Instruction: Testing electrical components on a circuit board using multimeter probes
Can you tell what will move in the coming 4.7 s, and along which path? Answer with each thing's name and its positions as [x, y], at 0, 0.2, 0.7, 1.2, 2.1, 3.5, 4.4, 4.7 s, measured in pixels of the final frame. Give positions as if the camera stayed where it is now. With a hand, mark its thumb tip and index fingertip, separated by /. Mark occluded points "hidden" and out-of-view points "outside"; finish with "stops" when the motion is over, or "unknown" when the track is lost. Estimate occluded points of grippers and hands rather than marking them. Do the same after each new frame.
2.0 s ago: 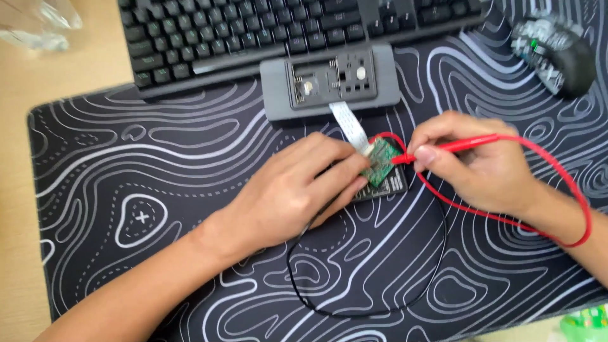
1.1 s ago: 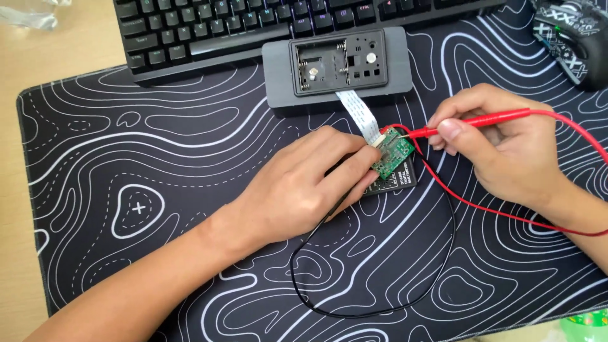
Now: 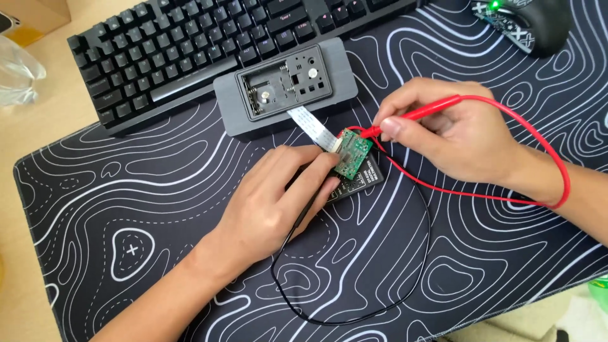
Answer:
black multimeter probe: [307, 204] [308, 203] [309, 197] [304, 203] [303, 192] [298, 191] stops
right hand: [384, 123]/[378, 123] [381, 124]/[375, 123] [381, 125]/[375, 125] [381, 125]/[375, 127] [383, 122]/[377, 129] [381, 129]/[380, 138] [381, 135]/[375, 136] [380, 133]/[374, 133]

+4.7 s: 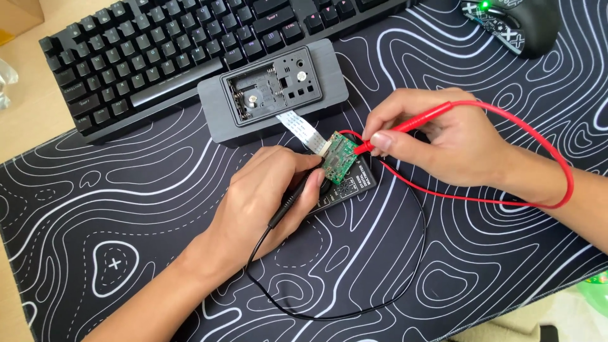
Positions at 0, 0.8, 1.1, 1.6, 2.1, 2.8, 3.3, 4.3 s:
red multimeter probe: [404, 127] [410, 139] [416, 130] [416, 141] [412, 129] [408, 140] [402, 184] [440, 193]
small green circuit board: [339, 158] [336, 158] [336, 160] [335, 158] [336, 158] [335, 157] [336, 151] [332, 148]
right hand: [372, 137]/[366, 136] [376, 142]/[372, 141] [381, 132]/[379, 131] [383, 148]/[375, 140] [375, 134]/[369, 130] [371, 144]/[362, 143] [373, 178]/[355, 167] [400, 193]/[383, 186]

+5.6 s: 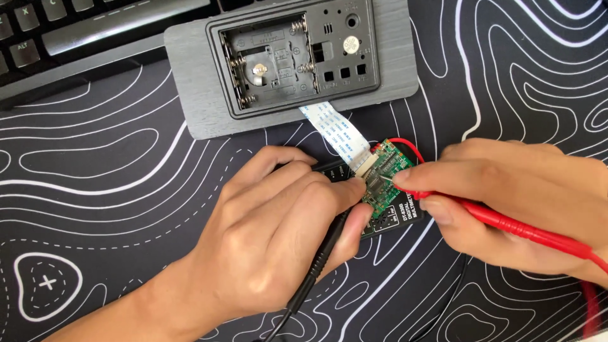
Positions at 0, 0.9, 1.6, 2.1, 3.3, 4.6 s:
red multimeter probe: [489, 218] [489, 205] [503, 185] [507, 186] [488, 211] [486, 242]
right hand: [436, 204]/[400, 180] [431, 184]/[400, 171] [440, 174]/[418, 167] [440, 174]/[419, 168] [431, 197]/[404, 184] [432, 219]/[401, 202]

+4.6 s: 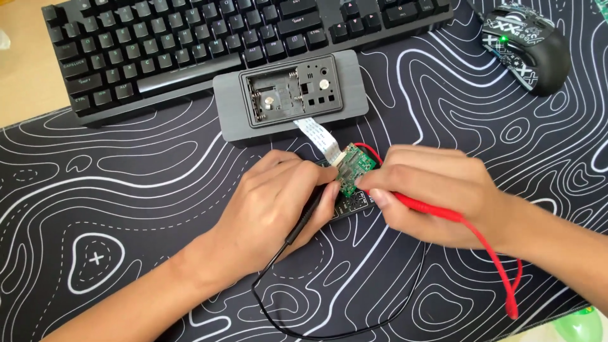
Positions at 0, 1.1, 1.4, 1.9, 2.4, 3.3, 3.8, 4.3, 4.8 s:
red multimeter probe: [413, 203] [416, 192] [417, 189] [413, 180] [413, 161] [422, 146] [418, 149] [410, 149] [411, 148]
right hand: [377, 189]/[361, 184] [377, 184]/[360, 173] [378, 181]/[360, 175] [374, 181]/[365, 173] [376, 162]/[375, 164] [381, 151]/[378, 157] [381, 154]/[377, 160] [377, 155]/[372, 158] [379, 154]/[374, 156]

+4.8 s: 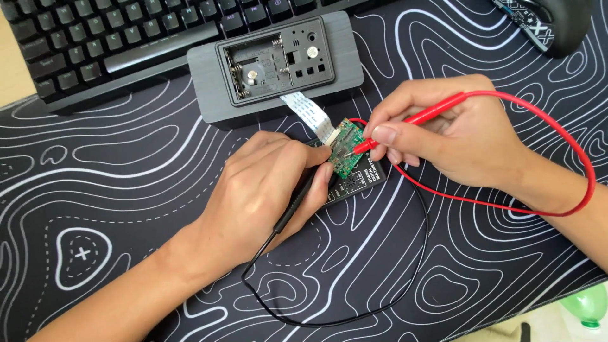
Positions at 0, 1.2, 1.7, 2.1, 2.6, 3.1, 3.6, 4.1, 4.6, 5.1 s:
red multimeter probe: [410, 122] [427, 130] [427, 142] [449, 135] [426, 147] [433, 147] [449, 138] [423, 138] [450, 124] [421, 140]
right hand: [375, 130]/[369, 133] [386, 129]/[381, 132] [390, 137]/[382, 136] [394, 133]/[389, 132] [379, 143]/[380, 146] [390, 140]/[393, 137] [396, 136]/[397, 134] [380, 142]/[385, 138] [385, 145]/[395, 134] [370, 154]/[379, 147]

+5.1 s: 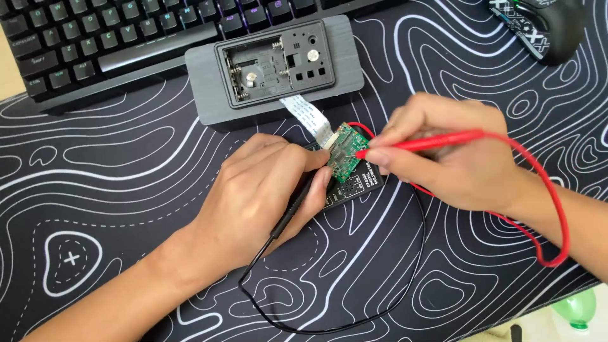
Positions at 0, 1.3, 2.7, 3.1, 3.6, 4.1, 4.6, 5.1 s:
red multimeter probe: [421, 144] [410, 144] [396, 142] [421, 139] [399, 147] [393, 154] stops
black multimeter probe: [293, 206] [289, 197] [279, 223] [294, 206] [279, 230] [276, 235] stops
small green circuit board: [346, 152] [340, 153] [328, 175] [348, 162] [332, 170] [332, 173] stops
left hand: [327, 171]/[312, 172] [320, 170]/[311, 170] [320, 179]/[304, 173] [328, 180]/[320, 178] [314, 192]/[302, 189] [315, 196]/[302, 190] [314, 196]/[300, 192] [313, 197]/[297, 199]
right hand: [369, 158]/[379, 151] [366, 153]/[376, 148] [357, 153]/[374, 156] [375, 165]/[382, 161] [357, 168]/[360, 165] [352, 170]/[356, 168] [346, 176]/[350, 170] [345, 176]/[352, 171]

